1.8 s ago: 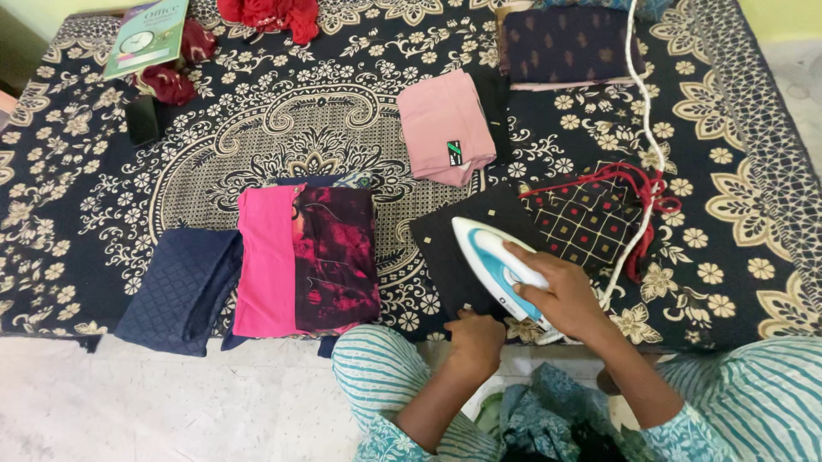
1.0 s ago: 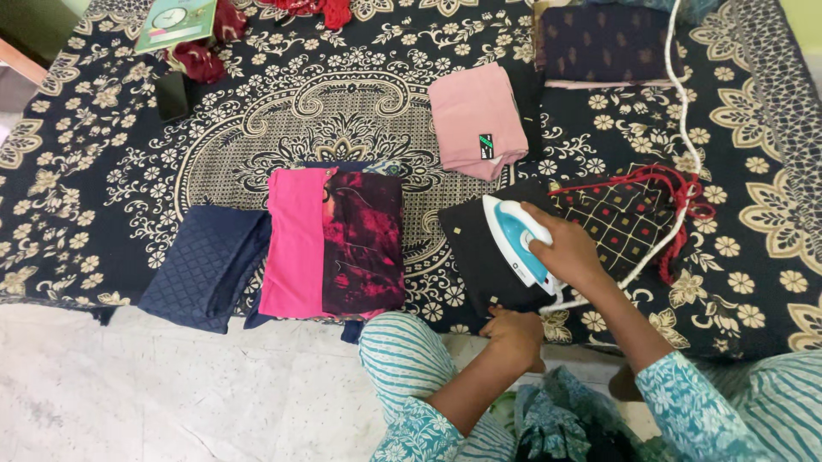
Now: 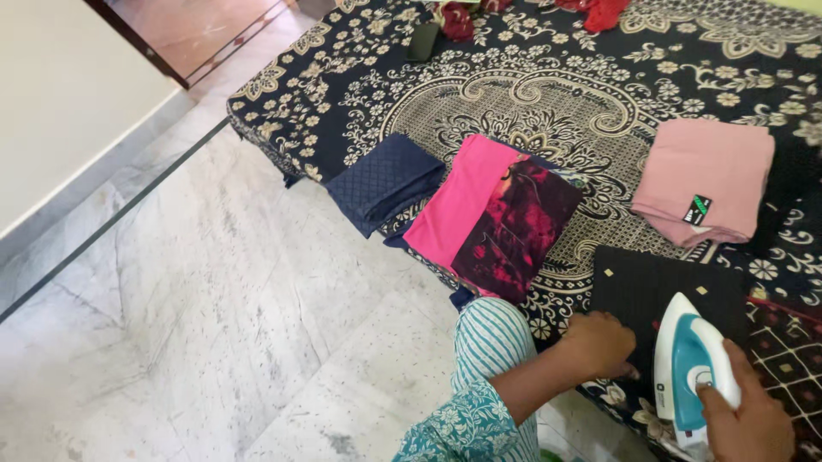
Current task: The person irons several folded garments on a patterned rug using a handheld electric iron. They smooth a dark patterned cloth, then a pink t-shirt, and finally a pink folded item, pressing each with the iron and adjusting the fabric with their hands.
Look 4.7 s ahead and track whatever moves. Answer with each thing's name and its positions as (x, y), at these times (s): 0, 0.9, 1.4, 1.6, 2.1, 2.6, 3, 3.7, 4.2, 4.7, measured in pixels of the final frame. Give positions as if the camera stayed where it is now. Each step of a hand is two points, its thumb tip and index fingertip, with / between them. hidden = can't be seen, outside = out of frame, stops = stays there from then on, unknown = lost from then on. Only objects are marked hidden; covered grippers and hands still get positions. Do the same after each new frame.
white and turquoise electric iron: (691, 370) (685, 354) (622, 318) (612, 288) (616, 343) (643, 276) (664, 337) (655, 297) (665, 359) (664, 299)
left hand: (635, 382)/(619, 345) (606, 262)/(592, 247) (607, 206)/(594, 229) (602, 204)/(589, 226) (605, 216)/(591, 230) (591, 231)/(589, 235) (602, 247)/(585, 241) (592, 264)/(584, 237) stops
right hand: (702, 386)/(729, 341) (693, 370)/(716, 322) (626, 335)/(642, 287) (617, 290)/(632, 248) (613, 374)/(625, 320) (652, 280)/(668, 239) (667, 339)/(689, 311) (652, 268)/(663, 245) (676, 346)/(680, 317) (668, 268)/(677, 246)

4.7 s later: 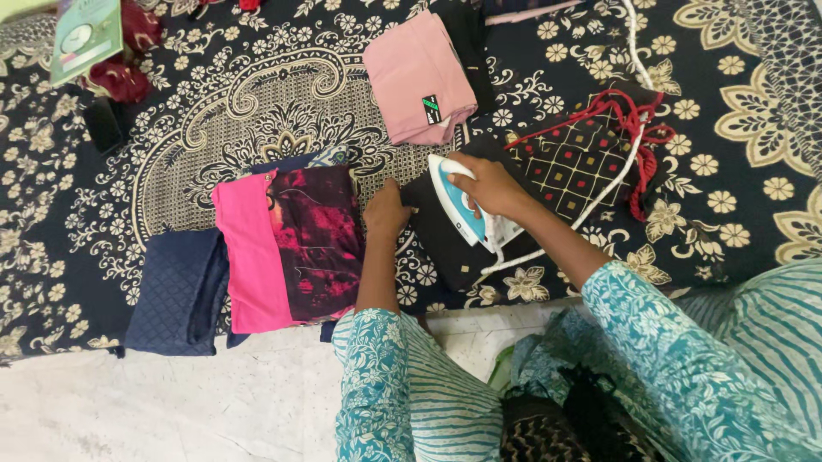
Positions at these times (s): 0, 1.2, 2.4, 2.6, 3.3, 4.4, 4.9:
white and turquoise electric iron: (466, 203) (489, 211) (640, 165) (582, 186) (604, 171) (775, 121) (788, 137)
black embroidered garment with red strings: (516, 195) (516, 195) (518, 194) (520, 201) (540, 201) (539, 182) (605, 141)
left hand: (415, 211)/(394, 192) (444, 238)/(434, 223) (440, 242)/(400, 210) (438, 248)/(400, 208) (444, 243)/(416, 203) (419, 215)/(388, 163) (627, 118)/(594, 56)
right hand: (449, 179)/(446, 155) (468, 189)/(463, 163) (633, 177)/(639, 124) (580, 197)/(588, 136) (603, 189)/(599, 142) (736, 133)/(766, 104) (642, 121)/(596, 128)

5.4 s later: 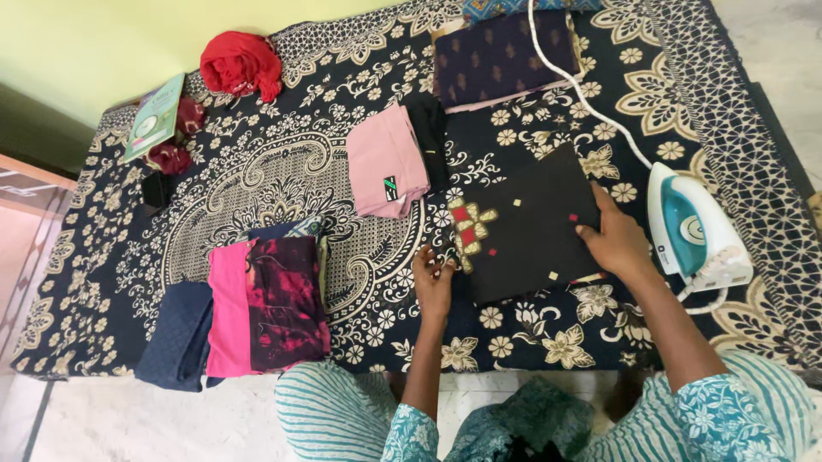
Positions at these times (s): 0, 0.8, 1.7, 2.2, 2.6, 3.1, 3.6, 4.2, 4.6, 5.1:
white and turquoise electric iron: (691, 228) (691, 228) (589, 226) (495, 281) (496, 268) (469, 281) (482, 249) (448, 294) (456, 291) (467, 295)
black embroidered garment with red strings: (529, 227) (502, 250) (496, 258) (489, 266) stops
left hand: (452, 261)/(427, 245) (455, 275)/(417, 247) (443, 281)/(417, 257) (434, 296)/(406, 261) (437, 293)/(413, 269) (433, 289)/(415, 271) (432, 295)/(416, 271) (432, 291)/(417, 270) (433, 291)/(417, 275) (448, 300)/(466, 292)

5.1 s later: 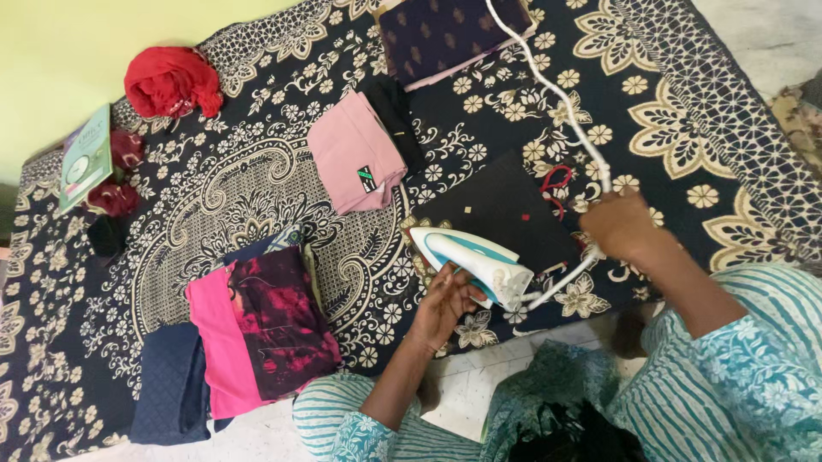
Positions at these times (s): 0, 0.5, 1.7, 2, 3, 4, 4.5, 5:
left hand: (452, 275)/(468, 263) (452, 277)/(466, 270) (474, 282)/(462, 294) (517, 275)/(507, 246) (512, 274)/(518, 256) (547, 284)/(552, 272) (557, 249)/(558, 237) (557, 253)/(567, 233)
right hand: (605, 238)/(603, 238) (571, 286)/(554, 275) (576, 268)/(580, 261) (539, 281)/(545, 267) (576, 299)/(586, 295) (597, 248)/(598, 245) (566, 243)/(565, 241) (567, 224)/(565, 222)

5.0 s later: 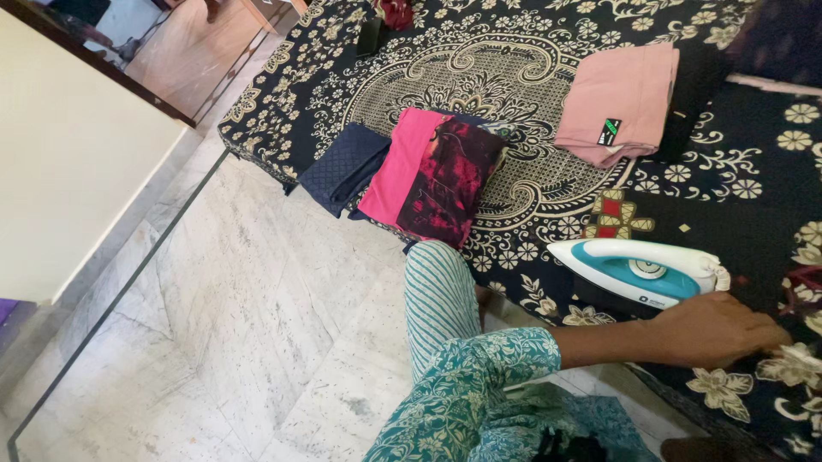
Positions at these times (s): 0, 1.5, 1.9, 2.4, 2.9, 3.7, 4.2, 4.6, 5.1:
white and turquoise electric iron: (638, 272) (628, 279) (624, 279) (639, 294) (631, 257) (683, 265) (683, 265) (683, 265) (682, 258)
left hand: (753, 349)/(791, 341) (701, 293)/(718, 247) (684, 296)/(701, 254) (672, 337)/(712, 300) (664, 297)/(700, 257) outside (819, 371)/outside (652, 321)/(653, 313) (609, 315)/(608, 272)
right hand: (789, 337)/(788, 333) outside (696, 329)/(698, 317) (765, 300)/(769, 306) outside/(818, 343) outside outside outside (716, 289)/(754, 263)

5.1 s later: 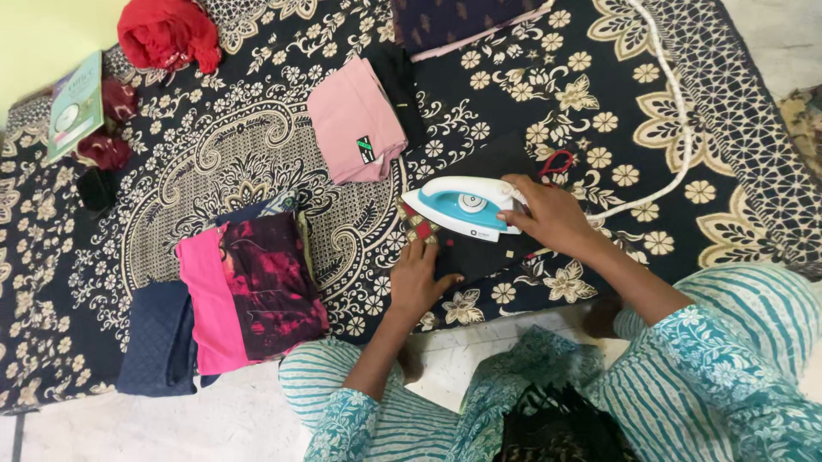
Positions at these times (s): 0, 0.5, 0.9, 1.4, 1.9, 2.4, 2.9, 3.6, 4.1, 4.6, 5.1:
white and turquoise electric iron: (466, 207) (478, 213) (480, 218) (512, 224) (518, 194) (486, 231) (491, 201) (470, 210) (491, 205) (502, 193) (520, 208)
left hand: (459, 279)/(435, 249) (458, 279)/(436, 250) (456, 279)/(435, 248) (456, 274)/(430, 226) (459, 274)/(432, 227) (454, 272)/(427, 225) (458, 272)/(421, 227) (430, 253)/(408, 219) (427, 247)/(396, 223) (431, 249)/(407, 227) (424, 240)/(406, 224)
right hand: (498, 214)/(506, 179) (516, 228)/(520, 185) (496, 235)/(488, 187) (524, 265)/(507, 201) (516, 191)/(527, 154) (500, 261)/(482, 207) (500, 221)/(494, 165) (484, 229)/(470, 181) (505, 231)/(494, 181) (516, 215)/(507, 169) (527, 246)/(517, 201)

